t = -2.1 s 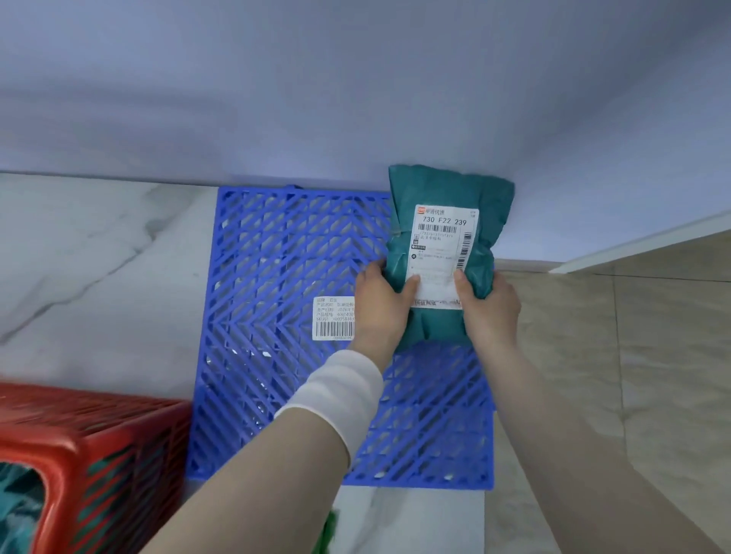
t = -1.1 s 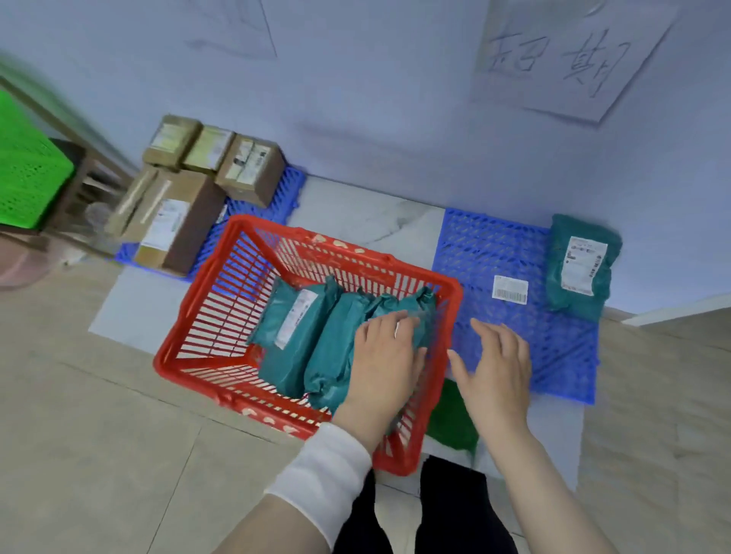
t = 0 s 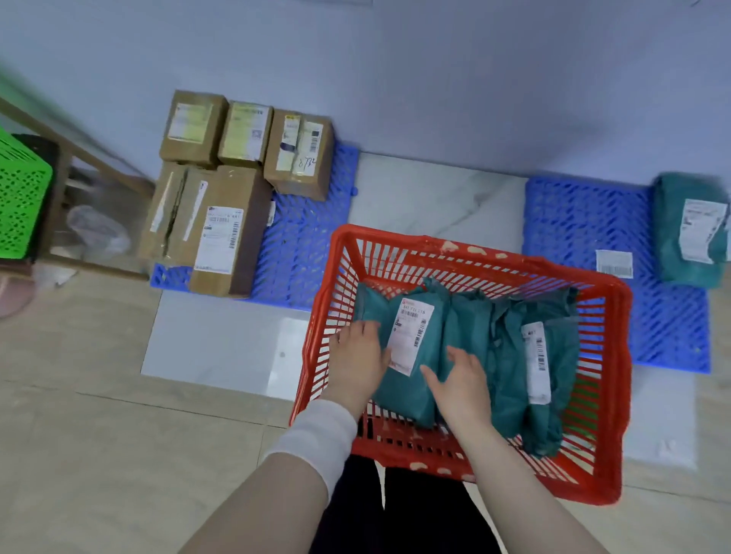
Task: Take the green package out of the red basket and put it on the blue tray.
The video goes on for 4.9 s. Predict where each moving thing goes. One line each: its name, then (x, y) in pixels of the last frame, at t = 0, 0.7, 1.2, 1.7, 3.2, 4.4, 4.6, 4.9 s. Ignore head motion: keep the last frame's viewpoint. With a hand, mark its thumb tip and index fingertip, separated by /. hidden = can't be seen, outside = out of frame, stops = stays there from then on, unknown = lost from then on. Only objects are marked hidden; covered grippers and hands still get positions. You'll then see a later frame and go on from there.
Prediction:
thick green mailer bag: (411, 348) (410, 349) (471, 375) outside (652, 227) (646, 220) stops
left hand: (386, 341)/(375, 316) (395, 337)/(388, 338) (465, 356)/(442, 351) outside/(710, 374) (647, 236)/(624, 235) outside/(691, 287) (697, 358)/(644, 327) (573, 369)/(548, 342)
right hand: (423, 363)/(449, 345) (413, 347)/(431, 346) (500, 362)/(499, 361) outside (667, 238)/(671, 228) outside (677, 356)/(696, 324) (600, 389)/(614, 352)

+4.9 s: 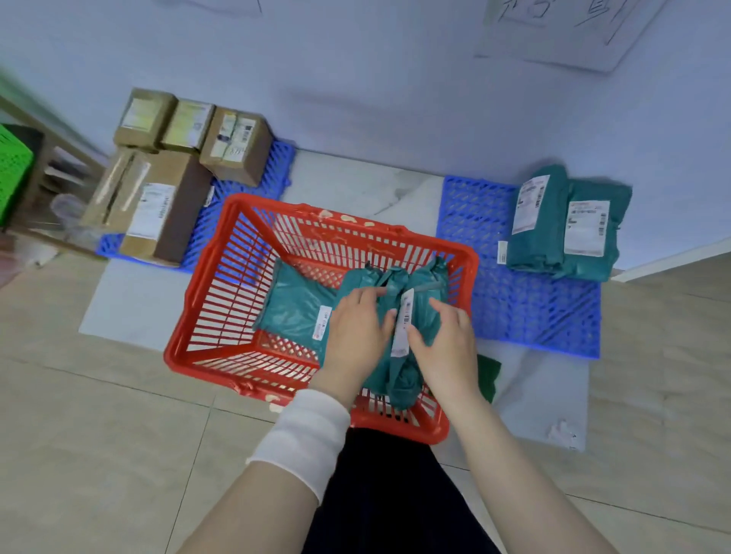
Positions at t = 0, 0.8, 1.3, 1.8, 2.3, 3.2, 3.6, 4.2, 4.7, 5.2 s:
green mailer bag with handwritten label: (356, 288) (356, 288) (355, 305) (323, 305) (415, 319) (540, 263) (518, 210) (514, 205) (490, 208) (490, 208)
left hand: (391, 307)/(381, 288) (299, 300)/(297, 292) (316, 303)/(313, 298) (306, 284)/(307, 291) (401, 299)/(396, 299) (513, 268)/(511, 261) (492, 219)/(484, 216) (481, 223)/(491, 218) (511, 217)/(501, 209) (425, 289)/(426, 275)
right hand: (409, 323)/(432, 297) (320, 317)/(368, 311) (331, 321)/(380, 307) (328, 305)/(346, 306) (432, 326)/(441, 314) (552, 263)/(562, 253) (519, 213)/(538, 202) (499, 217)/(525, 204) (534, 227)/(547, 212) (459, 296)/(475, 287)

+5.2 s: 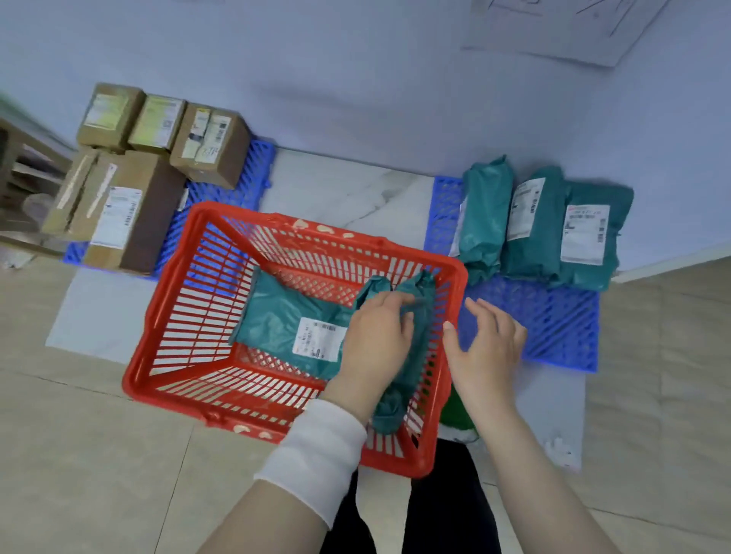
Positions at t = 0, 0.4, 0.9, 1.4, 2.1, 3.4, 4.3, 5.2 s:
wide green mailer bag: (371, 292) (371, 292) (342, 327) (342, 321) (412, 337) (544, 205) stops
left hand: (407, 311)/(409, 293) (336, 332)/(334, 320) (314, 328)/(319, 324) (313, 324)/(317, 321) (389, 320)/(382, 305) (525, 220)/(502, 202) (501, 270)/(492, 248) (346, 346)/(346, 333)
right hand: (444, 320)/(463, 307) (350, 357)/(384, 337) (332, 339)/(377, 328) (361, 339)/(371, 342) (433, 358)/(434, 354) (555, 215)/(557, 214) (510, 288)/(536, 266) (367, 364)/(414, 356)

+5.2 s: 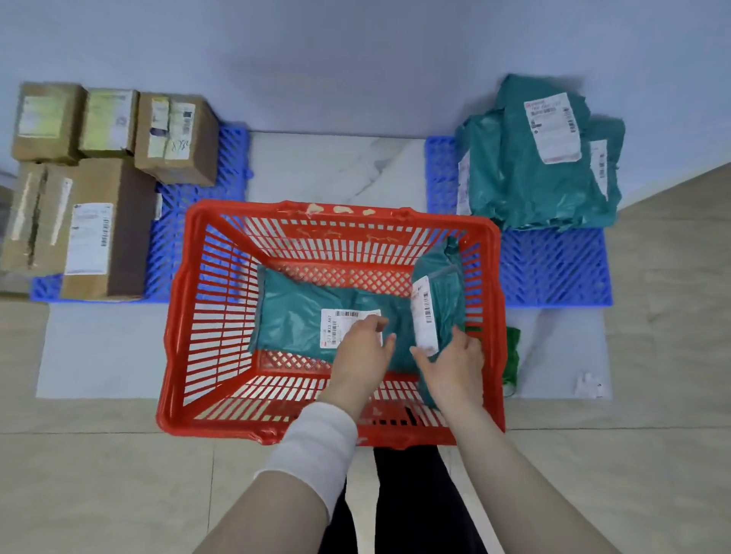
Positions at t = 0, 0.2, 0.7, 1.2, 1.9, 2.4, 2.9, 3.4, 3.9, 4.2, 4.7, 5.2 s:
tapered green mailer bag: (437, 314) (435, 309) (422, 324) (481, 337) (649, 252) (648, 160) (616, 154) stops
left hand: (390, 331)/(384, 318) (389, 328)/(383, 318) (405, 311)/(396, 315) (479, 326)/(424, 296) (646, 257)/(602, 240) (653, 167)/(613, 157) (624, 169)/(604, 151) (646, 193)/(627, 173) (547, 306)/(534, 291) (439, 325)/(423, 303) (313, 330)/(289, 313) (309, 312)/(262, 292)
right hand: (414, 344)/(457, 326) (404, 337)/(452, 323) (435, 327)/(446, 321) (503, 337)/(508, 331) (686, 255)/(665, 247) (669, 169)/(654, 170) (623, 171)/(612, 174) (661, 189)/(664, 176) (555, 291)/(564, 259) (471, 344)/(477, 311) (390, 344)/(408, 336) (384, 327)/(425, 317)

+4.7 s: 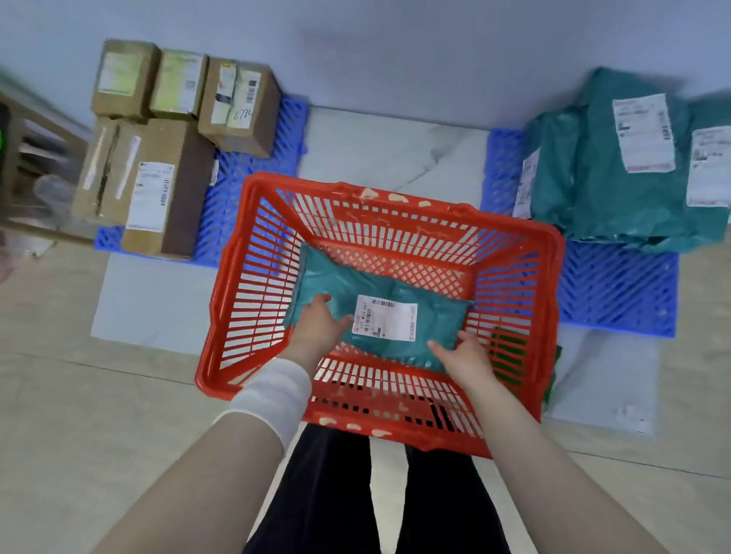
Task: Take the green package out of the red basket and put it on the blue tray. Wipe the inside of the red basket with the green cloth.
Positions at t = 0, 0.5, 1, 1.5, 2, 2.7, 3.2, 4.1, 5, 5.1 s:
long green mailer bag: (379, 314) (378, 312) (379, 309) (383, 312) (606, 355) outside (638, 295) (623, 288) stops
left hand: (350, 316)/(327, 295) (345, 296)/(302, 269) (349, 290)/(299, 270) (331, 284)/(275, 269) (563, 333)/(466, 287) (694, 321)/(608, 287) (595, 278)/(542, 267) (576, 304)/(531, 293) (497, 359)/(476, 350) (498, 358)/(480, 350)
right hand: (425, 342)/(444, 336) (418, 323)/(462, 318) (424, 313)/(445, 315) (453, 315)/(475, 315) (715, 380)/(722, 364) outside (698, 291)/(694, 287) (672, 329)/(694, 325) (535, 369)/(549, 371) (533, 367)/(543, 373)

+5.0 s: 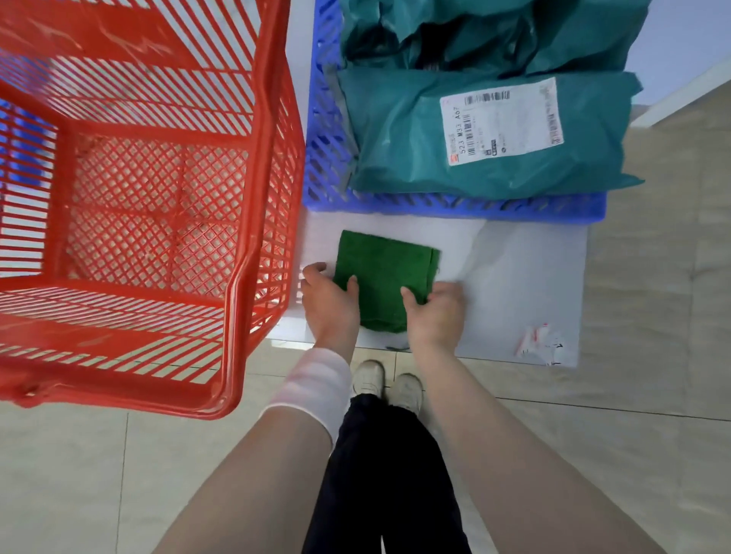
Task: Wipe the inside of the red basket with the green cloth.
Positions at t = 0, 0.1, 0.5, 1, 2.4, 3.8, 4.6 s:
green cloth: (384, 280) (387, 280) (427, 339) outside outside outside outside
left hand: (349, 277)/(323, 268) (350, 275)/(329, 267) (382, 334)/(382, 320) unknown
right hand: (406, 288)/(432, 290) (406, 285)/(421, 293) (463, 335)/(448, 324) unknown

